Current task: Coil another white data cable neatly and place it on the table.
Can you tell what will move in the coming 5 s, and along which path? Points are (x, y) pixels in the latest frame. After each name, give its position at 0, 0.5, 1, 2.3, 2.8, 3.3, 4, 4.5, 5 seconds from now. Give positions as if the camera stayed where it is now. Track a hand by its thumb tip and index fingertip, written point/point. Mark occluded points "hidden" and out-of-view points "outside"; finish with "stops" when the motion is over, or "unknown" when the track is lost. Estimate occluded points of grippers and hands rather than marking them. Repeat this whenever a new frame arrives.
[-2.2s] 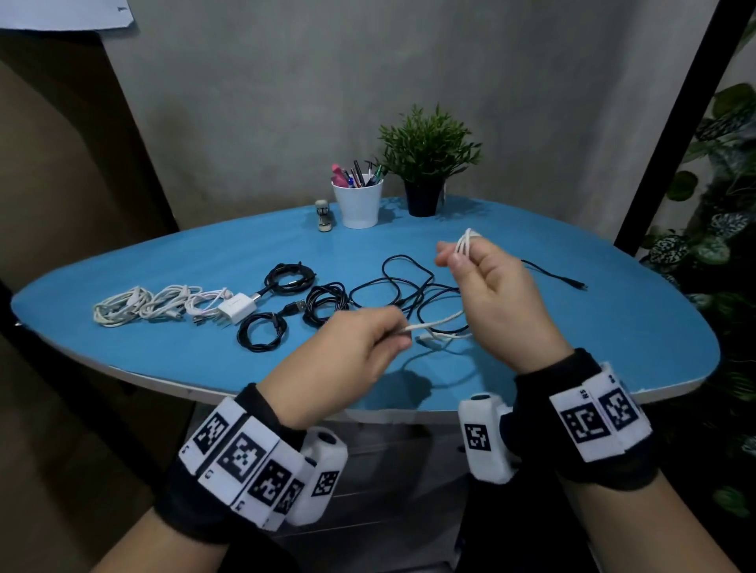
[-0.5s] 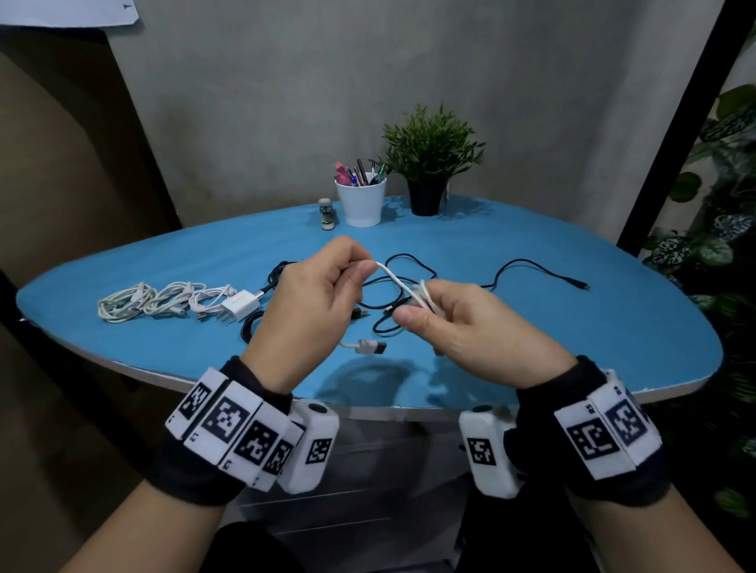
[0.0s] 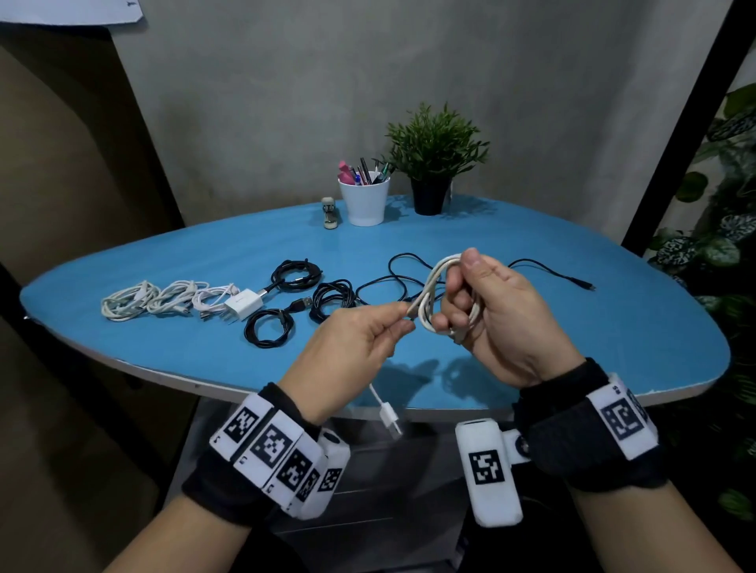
white data cable: (439, 295) (442, 297) (446, 300) (421, 301) (431, 287) (440, 288) (424, 277) (429, 275) (425, 282)
left hand: (414, 322)/(430, 316) (388, 291)/(409, 290) (370, 298)/(370, 322) (438, 334)/(429, 331) (428, 371)/(420, 357) (424, 374)/(423, 376) (351, 266)/(354, 272) (357, 280)/(358, 284) (362, 280)/(362, 282)
right hand: (462, 247)/(450, 282) (461, 254)/(445, 279) (464, 268)/(445, 283) (437, 275)/(422, 286) (450, 257)/(434, 261) (455, 255)/(440, 264) (448, 256)/(433, 268) (458, 252)/(434, 262) (453, 258)/(432, 266)

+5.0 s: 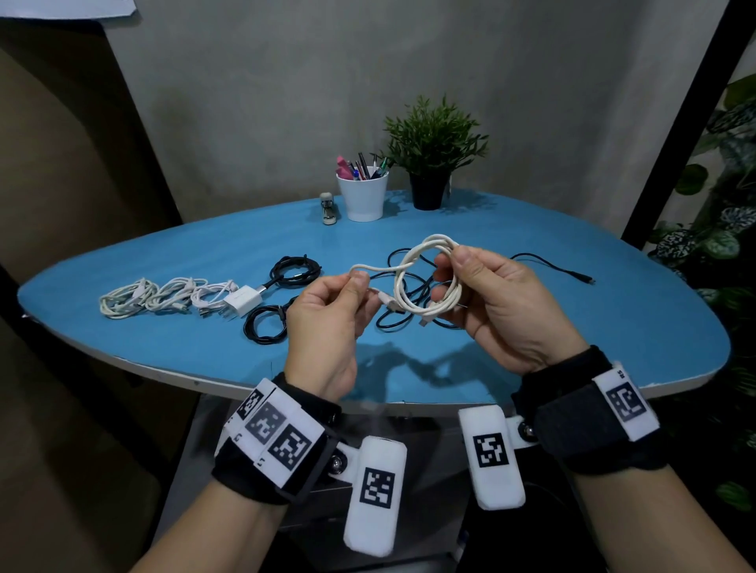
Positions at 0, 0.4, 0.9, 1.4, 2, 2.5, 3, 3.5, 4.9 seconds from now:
white data cable: (425, 276) (416, 285) (432, 286) (414, 308) (408, 308) (415, 305) (409, 303) (416, 322) (415, 340)
left hand: (361, 275)/(362, 277) (377, 285)/(372, 281) (419, 345)/(430, 324) (399, 253)/(404, 288) (394, 265)/(385, 301) (406, 267)/(410, 298) (391, 263)/(399, 293) (390, 281)/(428, 316) (402, 299)/(410, 305)
right hand: (453, 252)/(432, 260) (442, 259)/(421, 269) (452, 250)/(437, 260) (426, 279)/(426, 273) (412, 300)/(423, 287) (448, 265)/(456, 259) (418, 296)/(415, 277) (419, 298)/(423, 292) (415, 318)/(417, 315)

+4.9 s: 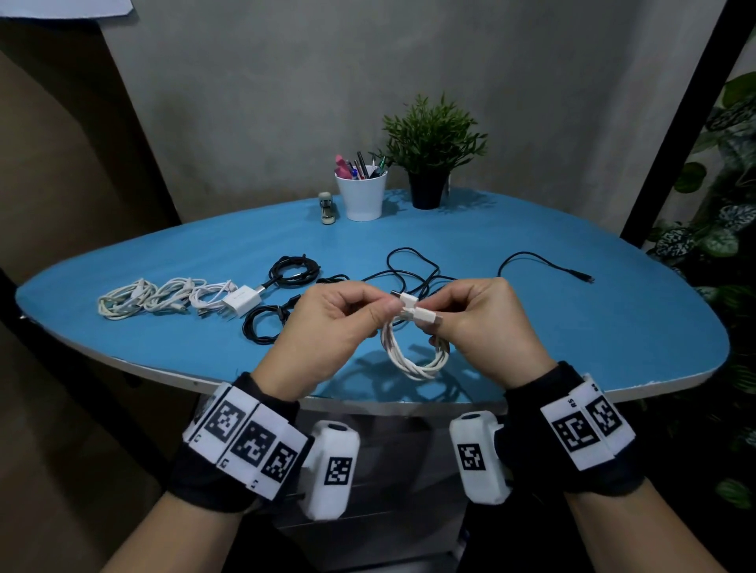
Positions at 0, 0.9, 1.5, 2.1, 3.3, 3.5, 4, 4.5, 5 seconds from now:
white data cable: (415, 339) (413, 329) (415, 323) (410, 322) (420, 320) (420, 320) (430, 315) (421, 309) (416, 333)
left hand: (401, 298)/(409, 304) (391, 304)/(395, 300) (393, 308)/(396, 306) (393, 304)/(392, 294) (398, 309)/(398, 297) (409, 317)/(401, 296) (397, 308)/(390, 287) (368, 286)/(380, 283) (377, 301)/(389, 301)
right hand: (414, 317)/(417, 314) (417, 304)/(417, 291) (442, 285)/(446, 290) (426, 292)/(419, 293) (422, 306)/(422, 293) (419, 306)/(418, 295) (433, 293)/(435, 287) (430, 292)/(437, 287) (417, 315)/(420, 297)

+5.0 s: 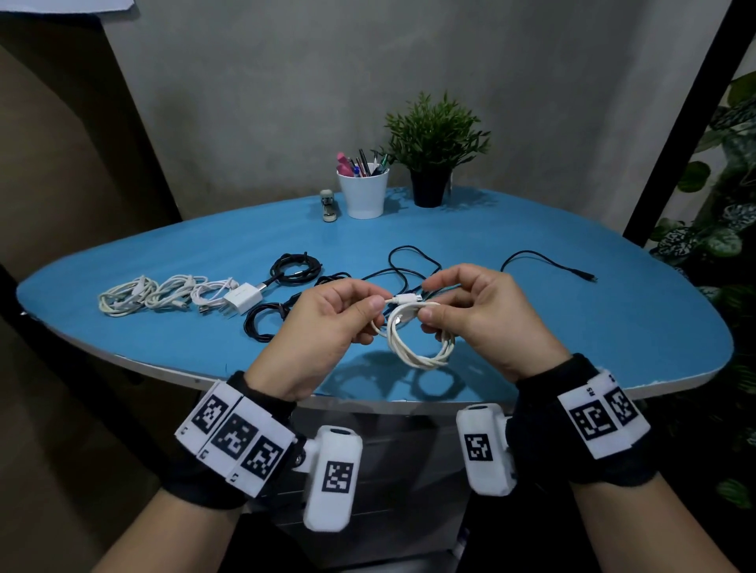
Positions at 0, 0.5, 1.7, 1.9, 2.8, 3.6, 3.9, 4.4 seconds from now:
white data cable: (418, 332) (425, 347) (420, 351) (422, 355) (417, 353) (414, 360) (412, 357) (405, 333)
left hand: (380, 299)/(391, 299) (410, 319)/(406, 324) (401, 330)/(408, 329) (402, 335)/(405, 335) (401, 335)/(397, 331) (393, 342)/(394, 335) (392, 331)/(387, 330) (374, 306)/(379, 298)
right hand: (419, 314)/(423, 295) (418, 320)/(411, 317) (412, 340)/(406, 319) (417, 331)/(409, 323) (416, 329)/(410, 322) (417, 337)/(409, 332) (417, 337)/(410, 328) (417, 317)/(422, 306)

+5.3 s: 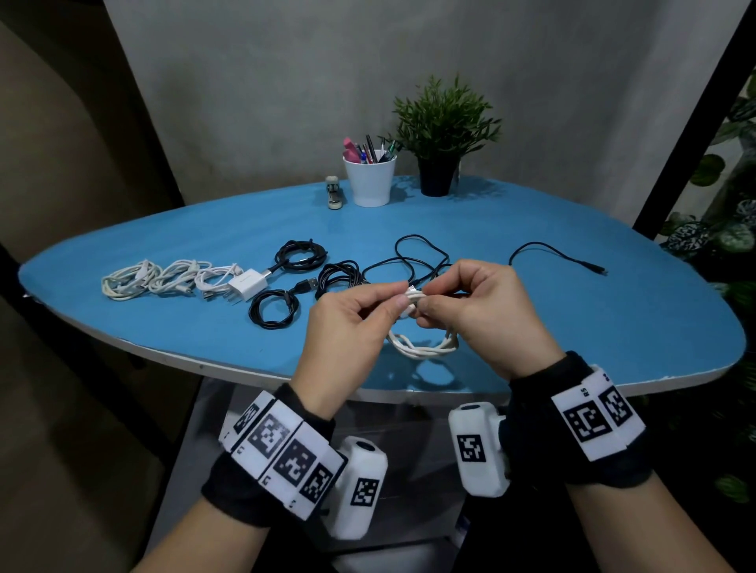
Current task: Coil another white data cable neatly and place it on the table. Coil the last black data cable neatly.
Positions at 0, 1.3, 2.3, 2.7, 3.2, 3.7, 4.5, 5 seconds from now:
white data cable: (421, 328) (330, 242) (366, 243) (378, 238) stops
black data cable: (421, 265) (411, 285) (462, 270) (463, 259) (477, 260) (486, 297) (430, 291) (411, 294)
left hand: (404, 295)/(410, 281) (323, 232)/(326, 225) (356, 235)/(352, 237) (445, 208)/(425, 145) (478, 216)/(474, 228) (462, 306)/(469, 306) (438, 254)/(434, 270) (409, 257)/(434, 262)
right hand: (420, 303)/(428, 299) (415, 283)/(403, 274) (458, 184)/(453, 191) (469, 172)/(469, 169) (509, 184)/(510, 179) (523, 208)/(515, 203) (503, 177)/(480, 205) (453, 226)/(455, 238)

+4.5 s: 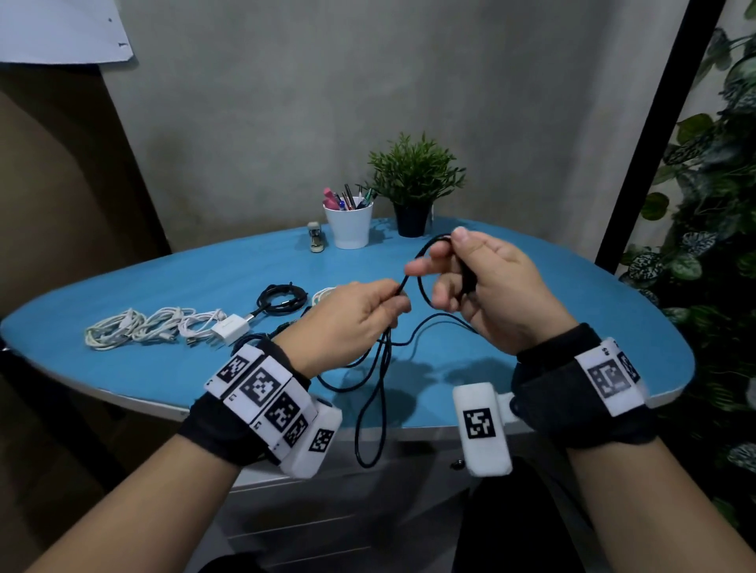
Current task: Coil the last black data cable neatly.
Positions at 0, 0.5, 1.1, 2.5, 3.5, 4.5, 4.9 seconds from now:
black data cable: (396, 331) (381, 334) (392, 320) (413, 335) (419, 321) (363, 313) (345, 311)
left hand: (405, 296)/(403, 310) (379, 299)/(402, 303) (364, 284)/(374, 278) (412, 363)/(418, 362) (382, 277)/(386, 283) (362, 252)/(381, 263) (311, 231)/(330, 239)
right hand: (454, 228)/(435, 253) (417, 270)/(420, 280) (439, 255)/(454, 273) (466, 225)/(443, 225) (448, 249)/(451, 283) (408, 283)/(423, 318) (443, 280)/(452, 315)

